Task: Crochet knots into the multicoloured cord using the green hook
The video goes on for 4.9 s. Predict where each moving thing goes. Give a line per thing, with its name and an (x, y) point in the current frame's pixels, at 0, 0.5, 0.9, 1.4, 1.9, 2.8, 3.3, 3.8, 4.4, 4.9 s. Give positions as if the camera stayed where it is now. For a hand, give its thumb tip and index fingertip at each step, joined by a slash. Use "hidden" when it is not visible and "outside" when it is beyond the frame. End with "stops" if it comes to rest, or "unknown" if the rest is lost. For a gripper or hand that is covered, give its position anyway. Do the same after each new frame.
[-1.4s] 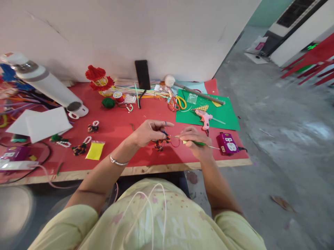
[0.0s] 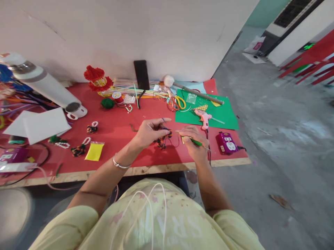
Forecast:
green crochet hook: (196, 142) (195, 143) (188, 144) (188, 142) (195, 130) (189, 144) (193, 135) (190, 141) (190, 141) (196, 141)
left hand: (171, 133)/(171, 120) (173, 131)/(169, 129) (176, 133)/(173, 124) (175, 133)/(163, 108) (174, 134)/(170, 114) (171, 131)/(170, 115) (173, 136)/(176, 119) (176, 133)/(172, 115) (172, 133)/(172, 119) (172, 134)/(172, 120)
right hand: (182, 137)/(179, 134) (180, 139)/(179, 136) (176, 139)/(176, 133) (176, 135)/(174, 131) (187, 130)/(182, 130) (173, 140)/(171, 136) (187, 133)/(180, 133) (178, 135)/(175, 131) (177, 142)/(177, 133) (182, 144)/(180, 135)

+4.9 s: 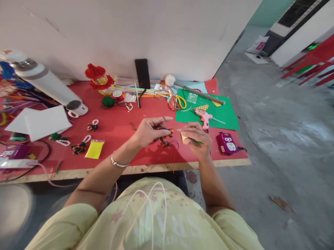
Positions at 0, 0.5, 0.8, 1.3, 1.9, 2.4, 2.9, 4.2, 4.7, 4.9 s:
green crochet hook: (196, 141) (203, 140) (204, 139) (188, 143) (198, 141) (206, 138) (193, 136) (183, 126) stops
multicoloured crocheted cord: (165, 138) (164, 138) (163, 139) (167, 136) (162, 140) (163, 141) (173, 134) (166, 131) stops
left hand: (172, 133)/(172, 119) (172, 136)/(174, 125) (172, 138)/(175, 126) (177, 134)/(177, 121) (173, 135)/(173, 126) (174, 141)/(176, 135) (177, 135)/(178, 127) (172, 128)/(170, 119) stops
right hand: (182, 143)/(180, 134) (186, 144)/(184, 136) (190, 143)/(186, 135) (177, 137)/(176, 132) (183, 143)/(184, 134) (191, 144)/(185, 138) (188, 130)/(183, 128) (179, 120)/(174, 120) stops

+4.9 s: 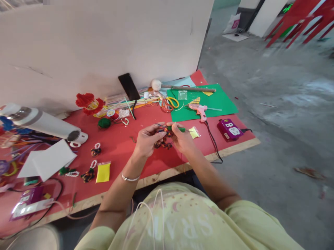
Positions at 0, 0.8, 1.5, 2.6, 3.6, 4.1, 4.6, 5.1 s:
green crochet hook: (179, 128) (181, 129) (184, 130) (188, 129) (185, 143) (182, 134) (177, 140) (186, 142)
multicoloured crocheted cord: (163, 137) (165, 137) (164, 138) (161, 140) (158, 145) (167, 140) (161, 141) (154, 146)
left hand: (168, 133)/(165, 124) (169, 132)/(167, 125) (166, 132)/(165, 126) (164, 131)/(164, 129) (161, 138)/(162, 131) (165, 135)/(165, 128) (164, 132)/(163, 126) (160, 137)/(160, 133)
right hand: (173, 124)/(169, 125) (174, 124)/(170, 125) (177, 125)/(173, 126) (174, 131)/(171, 134) (170, 144)/(167, 142) (173, 131)/(169, 131) (164, 143)/(163, 137) (171, 146)/(166, 140)

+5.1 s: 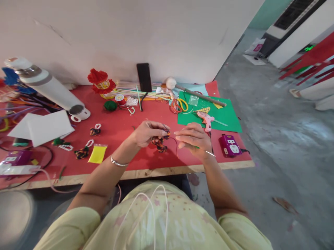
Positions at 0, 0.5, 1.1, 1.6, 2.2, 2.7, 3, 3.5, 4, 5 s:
green crochet hook: (194, 146) (199, 142) (204, 137) (191, 141) (185, 148) (197, 128) (199, 128) (196, 139) (184, 167) (168, 113)
multicoloured crocheted cord: (161, 141) (161, 143) (159, 149) (171, 136) (170, 138) (168, 141) (168, 140) (166, 141) (167, 153) (143, 122)
left hand: (169, 135)/(169, 130) (167, 139)/(169, 135) (166, 147)/(170, 143) (176, 135)/(177, 131) (176, 132)/(176, 125) (173, 137)/(176, 131) (171, 136)/(175, 130) (170, 134)/(171, 129) (173, 147)/(172, 138) (147, 112)/(148, 106)
right hand: (177, 146)/(175, 138) (182, 146)/(178, 141) (188, 150)/(183, 145) (180, 137)/(177, 132) (176, 138)/(177, 133) (191, 129)/(185, 129) (190, 131)/(185, 131) (179, 137)/(175, 137) (173, 155)/(172, 152) (157, 112)/(153, 112)

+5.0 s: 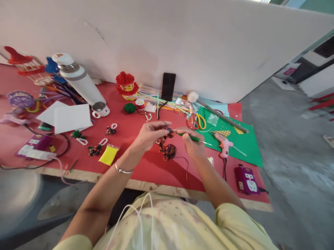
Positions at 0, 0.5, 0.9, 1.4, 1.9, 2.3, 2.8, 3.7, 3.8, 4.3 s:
green crochet hook: (194, 138) (198, 168) (199, 186) (201, 197) (207, 195) (202, 186) (202, 179) (198, 170) (199, 167) (187, 170)
multicoloured crocheted cord: (164, 140) (172, 169) (177, 178) (175, 187) (169, 181) (164, 173) (162, 167) (161, 161) (161, 161) (167, 161)
left hand: (171, 131)/(171, 124) (179, 164)/(176, 150) (184, 173)/(180, 156) (182, 182)/(177, 167) (174, 177)/(172, 166) (169, 169)/(167, 162) (169, 162)/(169, 152) (168, 157)/(167, 149) (167, 158)/(167, 149) (173, 157)/(171, 142)
right hand: (182, 134)/(177, 132) (188, 162)/(182, 158) (184, 179)/(181, 174) (185, 190)/(184, 184) (186, 191)/(184, 186) (180, 181)/(178, 177) (182, 176)/(179, 171) (182, 168)/(179, 163) (184, 165)/(180, 161) (174, 162)/(174, 158)

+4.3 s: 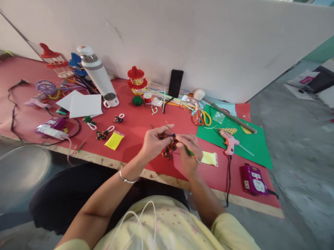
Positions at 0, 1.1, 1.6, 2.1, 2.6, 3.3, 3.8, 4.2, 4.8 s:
green crochet hook: (188, 151) (194, 148) (199, 149) (205, 147) (187, 151) (199, 134) (198, 135) (182, 153) (197, 138)
multicoloured crocheted cord: (169, 144) (170, 142) (164, 143) (164, 144) (170, 145) (160, 145) (161, 141) (164, 141) (160, 144)
left hand: (175, 140)/(174, 126) (177, 134)/(175, 122) (170, 134)/(172, 124) (170, 138)/(173, 128) (176, 137)/(173, 122) (170, 138)/(171, 128) (169, 133)/(167, 125) (169, 133)/(168, 124) (165, 137)/(166, 132)
right hand: (176, 143)/(176, 138) (184, 141)/(182, 137) (183, 147)/(182, 139) (187, 149)/(183, 143) (178, 141)/(178, 135) (190, 135)/(181, 136) (183, 136)/(176, 136) (168, 144)/(166, 138) (188, 138)/(179, 140)

